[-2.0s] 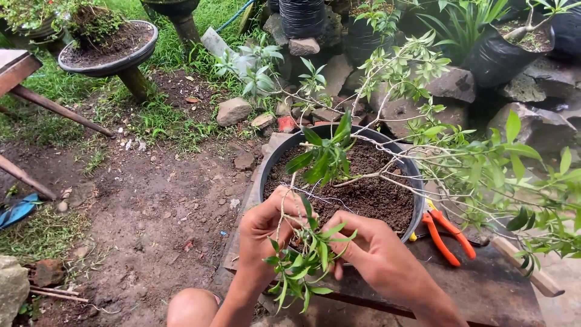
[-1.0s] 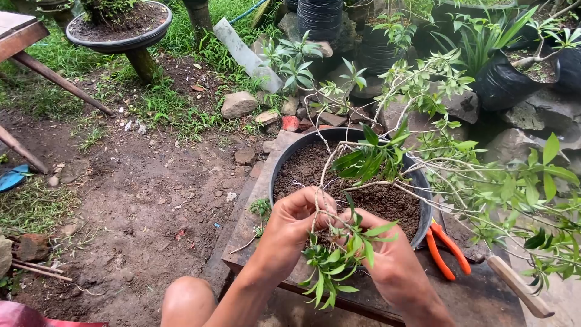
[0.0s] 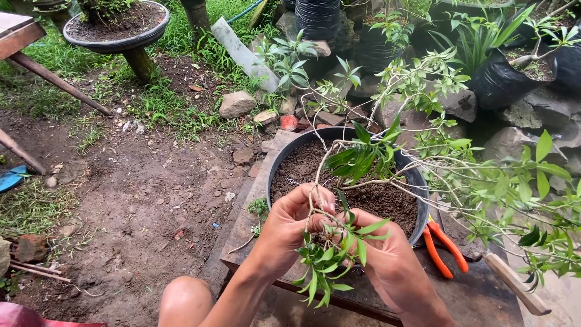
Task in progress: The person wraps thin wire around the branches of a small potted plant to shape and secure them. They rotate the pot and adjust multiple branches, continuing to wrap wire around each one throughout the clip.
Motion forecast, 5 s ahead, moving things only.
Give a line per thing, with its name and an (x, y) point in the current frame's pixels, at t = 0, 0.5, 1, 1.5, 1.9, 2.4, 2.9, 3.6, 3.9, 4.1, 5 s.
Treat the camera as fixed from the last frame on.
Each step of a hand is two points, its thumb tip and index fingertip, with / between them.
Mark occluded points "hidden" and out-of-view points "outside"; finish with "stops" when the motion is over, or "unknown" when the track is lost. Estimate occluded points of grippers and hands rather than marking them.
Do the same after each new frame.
small plant in a round black pot: (349, 187) (349, 186) (349, 188) (351, 190) (348, 192) (348, 195) (342, 200) (353, 188) (357, 184) (356, 185) (388, 178)
thin silver wire: (329, 200) (326, 196) (326, 196) (325, 195) (326, 195) (321, 188) (322, 185) (325, 172) (330, 171) (328, 165) (346, 147)
left hand: (328, 219)/(319, 211) (330, 208)/(319, 210) (327, 203)/(321, 206) (328, 209)/(322, 208) (331, 210)/(328, 201) (314, 166)/(315, 145) (317, 162)/(320, 146) (325, 140)/(321, 125) (327, 140)/(322, 128) (329, 141)/(320, 131) (334, 156)/(323, 147)
right hand: (335, 238)/(323, 225) (333, 232)/(325, 223) (333, 231)/(332, 228) (331, 234)/(332, 224) (346, 228)/(349, 219) (341, 181)/(352, 179) (348, 176)/(351, 163) (357, 173)/(352, 151) (349, 163)/(351, 156) (356, 167)/(348, 152) (337, 167)/(345, 155)

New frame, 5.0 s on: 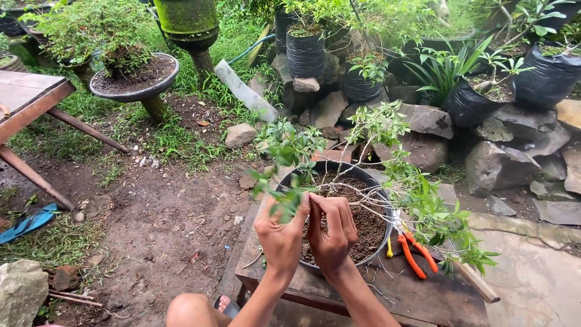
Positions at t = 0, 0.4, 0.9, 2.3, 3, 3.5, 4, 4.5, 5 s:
small plant in a round black pot: (340, 209) (339, 213) (334, 218) (333, 217) (332, 216) (336, 216) (337, 217) (334, 220) (335, 222)
thin silver wire: (314, 191) (312, 199) (310, 210) (314, 211) (315, 203) (314, 207) (313, 211) stops
left hand: (307, 198)/(301, 191) (307, 203)/(310, 203) (301, 198)/(309, 186) (307, 202)/(312, 199) (310, 205)/(315, 199) (331, 203)/(317, 207) (321, 198)/(312, 206) (298, 196)/(316, 198) (307, 194)/(309, 196)
right hand: (310, 203)/(314, 196) (312, 205)/(318, 200) (327, 200)/(327, 206) (325, 200)/(328, 217) (322, 199)/(321, 198) (322, 210)/(322, 203) (323, 203)/(327, 203) (324, 208)/(329, 193) (326, 210)/(326, 206)

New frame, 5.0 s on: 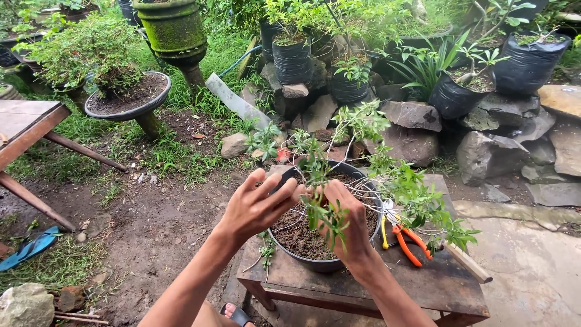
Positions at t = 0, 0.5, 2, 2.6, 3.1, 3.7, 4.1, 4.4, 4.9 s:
small plant in a round black pot: (324, 213) (323, 214) (334, 212) (339, 212) stops
left hand: (294, 189)/(297, 190) (288, 194)/(288, 197) (297, 193)/(294, 186) (295, 188)/(291, 189) (298, 186)/(293, 188) (303, 198)/(297, 194) (302, 195)/(298, 194) (302, 195)/(298, 193) (296, 195)/(288, 189)
right hand: (316, 205)/(316, 201) (308, 200)/(311, 197) (323, 193)/(318, 185) (316, 185)/(303, 178) (314, 184)/(301, 176) (300, 189)/(304, 181) (310, 183)/(308, 163) (318, 183)/(311, 164) (313, 191)/(309, 177)

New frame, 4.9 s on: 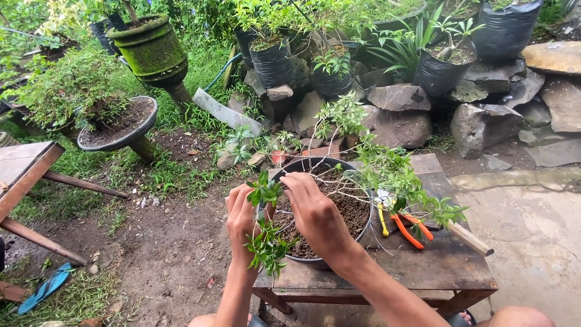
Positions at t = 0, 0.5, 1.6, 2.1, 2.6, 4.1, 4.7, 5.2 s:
thin silver wire: (283, 208) (283, 205) (281, 203) (280, 204) (284, 208) (297, 212) stops
left hand: (274, 198)/(266, 194) (278, 200)/(271, 195) (278, 194)/(273, 190) (286, 191)/(280, 194) (284, 191)/(273, 183) (290, 186)/(285, 186) (284, 190)/(276, 174) (269, 197)/(274, 188)
right hand: (286, 192)/(280, 179) (290, 194)/(288, 193) (289, 181)/(281, 187) (288, 178)/(283, 187) (290, 181)/(280, 187) (289, 180)/(290, 177) (289, 184)/(285, 178) (290, 179)/(282, 175)

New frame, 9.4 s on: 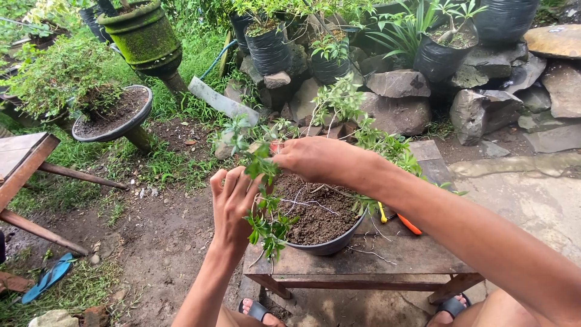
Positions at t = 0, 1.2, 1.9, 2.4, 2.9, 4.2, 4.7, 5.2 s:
left hand: (262, 186)/(264, 178) (275, 181)/(268, 180) (281, 183)/(271, 173) (281, 180)/(276, 173) (285, 179)/(286, 173) (265, 228)/(250, 217) (278, 235)/(258, 221) (259, 220)/(258, 210)
right hand: (292, 174)/(286, 168) (292, 213)/(290, 203) (292, 178)/(285, 168) (294, 171)/(284, 167) (293, 170)/(285, 164) (370, 208)/(367, 203) (364, 181)/(365, 183) (396, 213)/(379, 193)

